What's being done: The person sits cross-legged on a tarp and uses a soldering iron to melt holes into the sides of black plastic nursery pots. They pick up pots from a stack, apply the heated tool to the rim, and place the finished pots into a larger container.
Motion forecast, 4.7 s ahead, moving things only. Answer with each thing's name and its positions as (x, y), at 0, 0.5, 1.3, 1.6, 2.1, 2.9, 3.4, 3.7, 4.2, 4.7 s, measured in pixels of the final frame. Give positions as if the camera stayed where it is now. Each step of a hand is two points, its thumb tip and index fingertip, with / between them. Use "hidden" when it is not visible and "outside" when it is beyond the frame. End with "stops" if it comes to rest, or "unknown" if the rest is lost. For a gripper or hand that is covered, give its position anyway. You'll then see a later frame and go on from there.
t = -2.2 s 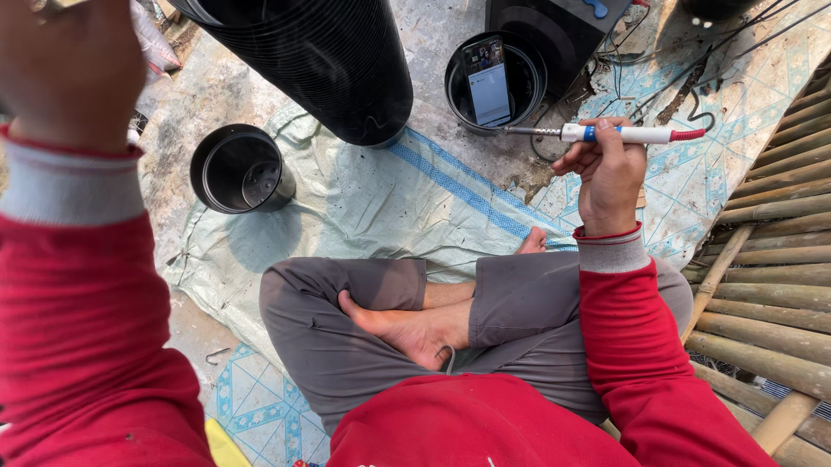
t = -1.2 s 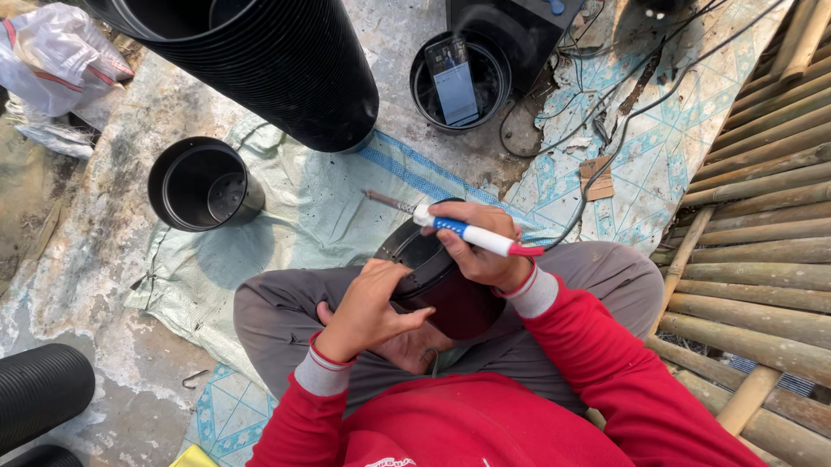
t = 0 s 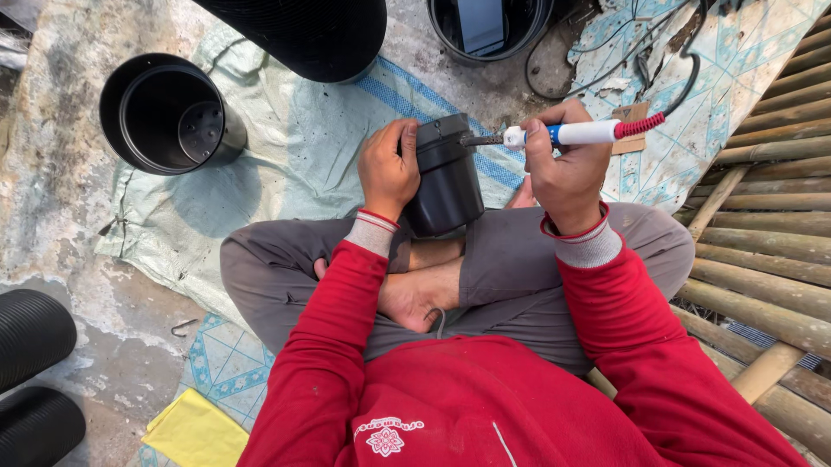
white and blue soldering iron: (556, 135) (530, 141) (519, 145) (514, 144) (504, 145) (577, 93) (550, 124) (540, 132) (563, 115) (576, 134)
nested black plastic pots: (439, 176) (436, 173) (436, 173) (439, 174) (443, 176) (448, 204) (479, 205) (476, 207) (468, 197) (446, 174)
left hand: (413, 125)/(414, 128) (409, 123)/(417, 122) (411, 123)/(418, 124) (411, 124)/(417, 125) (414, 127)/(419, 128) (367, 140)/(390, 162) (457, 184)/(445, 158) (477, 178)/(458, 173) (453, 153)/(435, 174) (428, 116)/(417, 139)
right hand: (533, 122)/(533, 128) (506, 129)/(508, 135) (493, 136)/(498, 141) (486, 135)/(495, 142) (480, 138)/(492, 146) (582, 84)/(562, 82) (542, 112)/(535, 113) (528, 122)/(523, 121) (546, 107)/(544, 99) (554, 117)/(552, 127)

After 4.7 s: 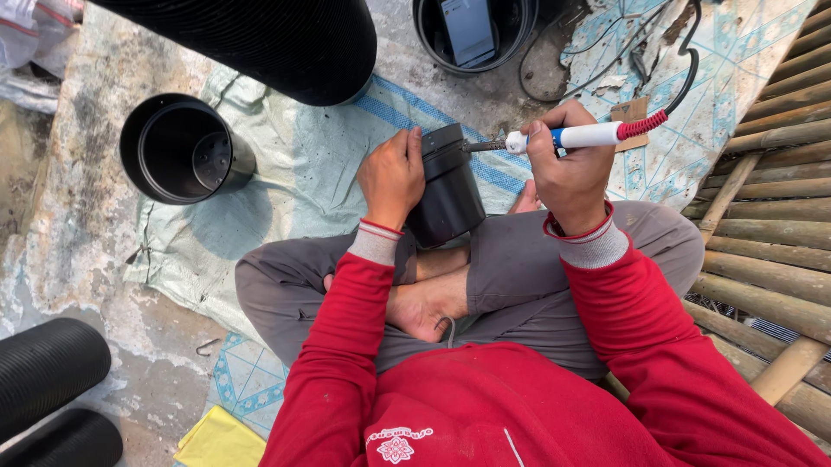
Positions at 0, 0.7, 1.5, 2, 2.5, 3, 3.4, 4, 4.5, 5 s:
white and blue soldering iron: (558, 139) (521, 148) (506, 150) (498, 151) (508, 159) (538, 120) (523, 127) (558, 133) (515, 149) (511, 148)
nested black plastic pots: (440, 185) (439, 184) (438, 185) (442, 187) (443, 187) (452, 206) (468, 222) (443, 190) (441, 183) (438, 183)
left hand: (417, 132)/(410, 154) (419, 126)/(410, 151) (419, 129)/(411, 155) (421, 130)/(412, 157) (416, 133)/(410, 155) (344, 162)/(390, 170) (419, 185)/(428, 186) (420, 132)/(412, 155) (414, 123)/(408, 147) (414, 125)/(408, 151)
right hand: (535, 124)/(534, 134) (498, 136)/(499, 142) (477, 145)/(487, 149) (471, 144)/(486, 151) (486, 148)/(495, 153) (533, 102)/(505, 110) (517, 114)/(505, 120) (533, 120)/(536, 126) (491, 140)/(498, 143) (487, 141)/(493, 145)

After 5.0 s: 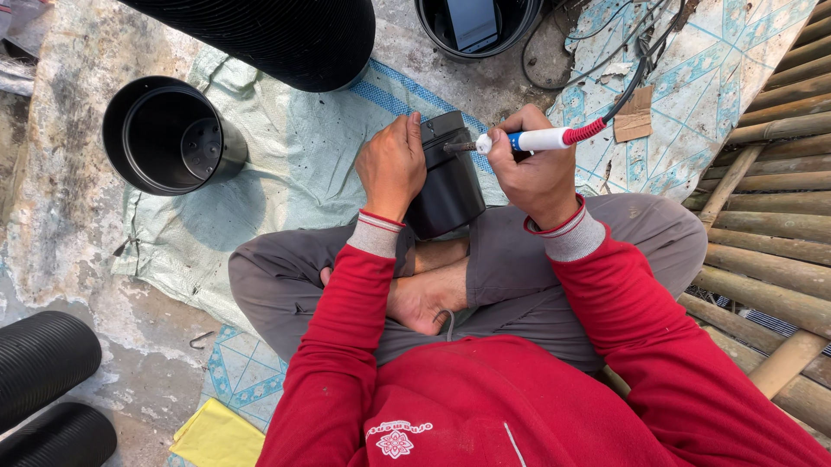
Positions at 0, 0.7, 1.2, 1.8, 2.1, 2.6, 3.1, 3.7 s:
white and blue soldering iron: (519, 141) (500, 150) (502, 158) (542, 100) (555, 106) (655, 65) (667, 63) (681, 63)
nested black plastic pots: (440, 175) (442, 179) (441, 181) (463, 208) (474, 211) (275, 223) (94, 160) (173, 170)
left hand: (416, 114)/(409, 142) (420, 118)/(412, 144) (420, 121)/(412, 148) (349, 142)/(400, 161) (424, 186)/(428, 156) (177, 229)/(191, 216) (178, 198)/(158, 198) outside
right hand: (494, 133)/(500, 137) (476, 143)/(486, 146) (480, 150)/(489, 152) (574, 85)/(536, 89) (572, 89)/(545, 94) (692, 54)/(646, 50) (707, 51)/(658, 46) (720, 49)/(672, 44)

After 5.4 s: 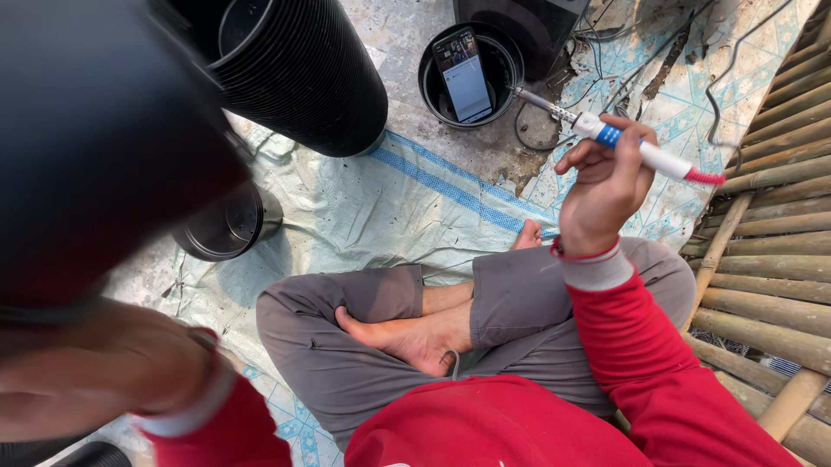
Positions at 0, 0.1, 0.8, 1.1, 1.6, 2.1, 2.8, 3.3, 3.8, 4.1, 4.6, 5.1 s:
white and blue soldering iron: (613, 137) (604, 160) (496, 192) (503, 182) (553, 167) (523, 185) (503, 187) (503, 187) (496, 188) (490, 188) (483, 193) (527, 154)
nested black plastic pots: hidden (205, 215) (460, 278) (462, 263) (446, 229) (443, 225) (441, 225) (441, 225) (442, 224) (442, 224) (444, 226) (446, 256)
right hand: (640, 133)/(612, 125) (628, 162)/(602, 145) (490, 192)/(480, 184) (496, 176)/(488, 172) (530, 155)/(531, 159) (504, 175)/(504, 180) (480, 178)/(487, 186) (480, 178)/(487, 186) (474, 182)/(481, 191) (469, 183)/(477, 191) (462, 188)/(474, 195) (541, 144)/(523, 143)

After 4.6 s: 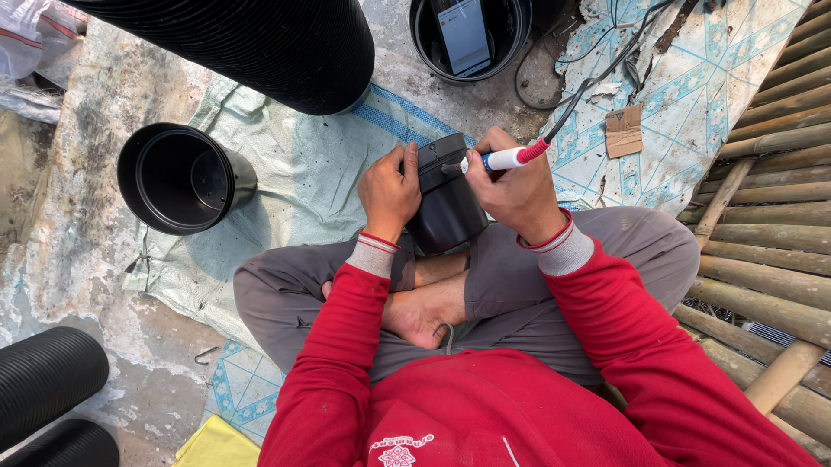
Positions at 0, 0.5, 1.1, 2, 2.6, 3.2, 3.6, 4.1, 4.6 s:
white and blue soldering iron: (491, 161) (545, 115) (525, 144) (523, 156) (513, 156) (503, 153) (493, 157) (563, 150) (548, 119)
nested black plastic pots: (441, 196) (447, 232) (470, 228) (440, 192) (438, 190) (437, 193) (438, 195) (438, 196) (468, 236)
left hand: (414, 144)/(406, 174) (347, 172)/(384, 184) (451, 193)/(433, 209) (421, 132)/(414, 158) (420, 132)/(413, 162) (416, 137)/(409, 168) (417, 137)/(410, 167) (405, 144)/(402, 172) (354, 172)/(394, 151)
right hand: (467, 154)/(481, 162) (563, 104)/(540, 102) (510, 132)/(505, 135) (498, 145)/(502, 152) (491, 145)/(494, 152) (480, 146)/(484, 154) (469, 150)/(477, 158) (533, 133)/(531, 135) (563, 108)/(535, 110)

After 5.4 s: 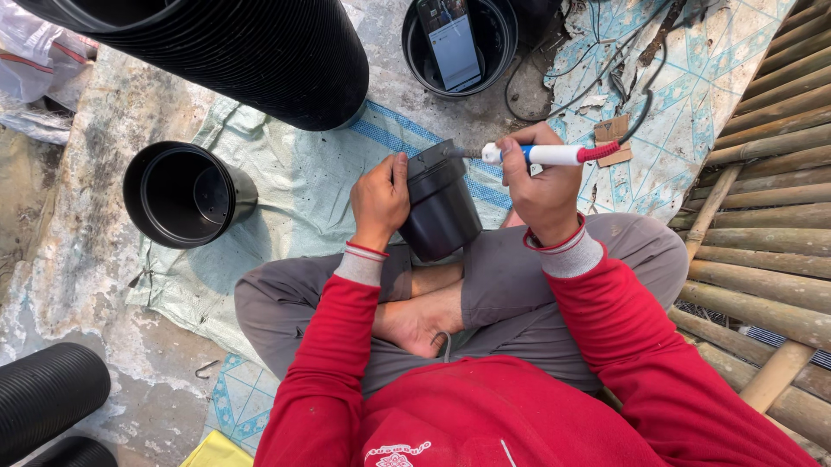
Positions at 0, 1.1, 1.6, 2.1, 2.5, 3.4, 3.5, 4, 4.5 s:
white and blue soldering iron: (530, 154) (500, 166) (495, 162) (485, 165) (482, 172) (531, 141) (525, 145) (577, 114) (570, 116)
nested black plastic pots: (436, 201) (431, 197) (432, 199) (435, 200) (432, 203) (461, 241) (470, 259) (172, 210) (122, 215)
left hand: (404, 156)/(400, 179) (406, 147)/(400, 174) (409, 150)/(402, 175) (412, 152)/(405, 175) (410, 154)/(403, 178) (384, 218)/(393, 172) (424, 252)/(417, 207) (183, 255)/(149, 237) (170, 226)/(137, 221)
right hand: (506, 142)/(505, 147) (478, 154)/(482, 162) (472, 155)/(478, 162) (463, 159)/(474, 167) (461, 166)/(471, 172) (531, 129)/(515, 132) (525, 133)/(508, 138) (589, 98)/(562, 108) (582, 102)/(559, 106)

